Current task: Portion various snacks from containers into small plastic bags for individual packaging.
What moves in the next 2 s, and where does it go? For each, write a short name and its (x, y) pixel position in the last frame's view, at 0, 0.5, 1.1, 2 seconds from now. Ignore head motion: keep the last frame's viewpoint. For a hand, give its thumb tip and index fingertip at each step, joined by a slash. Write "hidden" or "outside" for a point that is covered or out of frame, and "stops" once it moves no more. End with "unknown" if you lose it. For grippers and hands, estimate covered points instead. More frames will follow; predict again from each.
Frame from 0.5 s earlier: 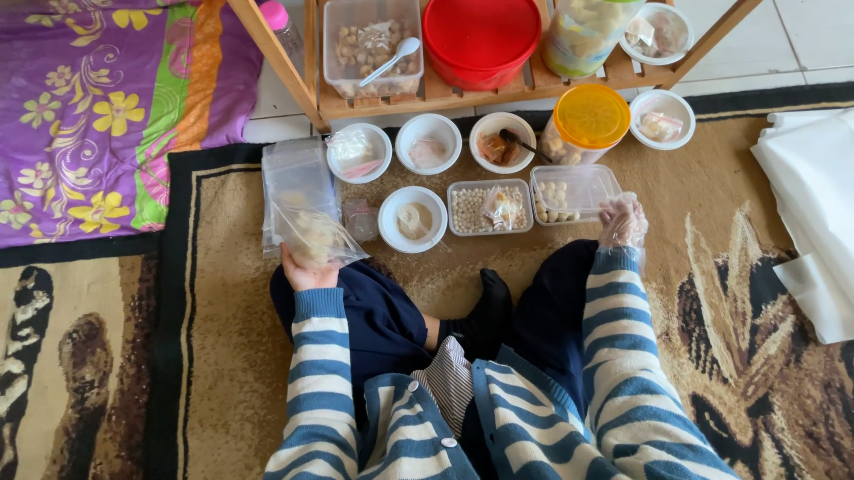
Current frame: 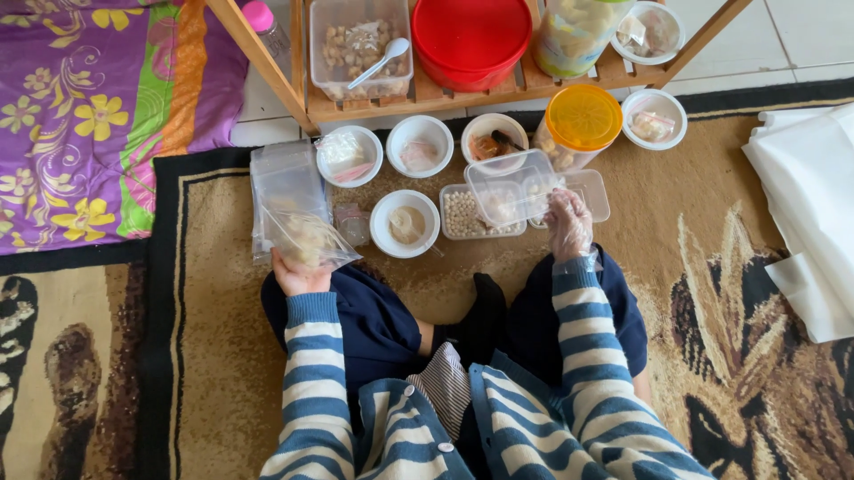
clear plastic bag with snacks: (307, 239) (305, 243) (320, 250) (320, 255)
clear rectangular container lid: (514, 188) (567, 134) stops
right hand: (557, 193)/(560, 187) (612, 148)/(613, 143) (547, 229)/(561, 221) (554, 197)/(560, 205)

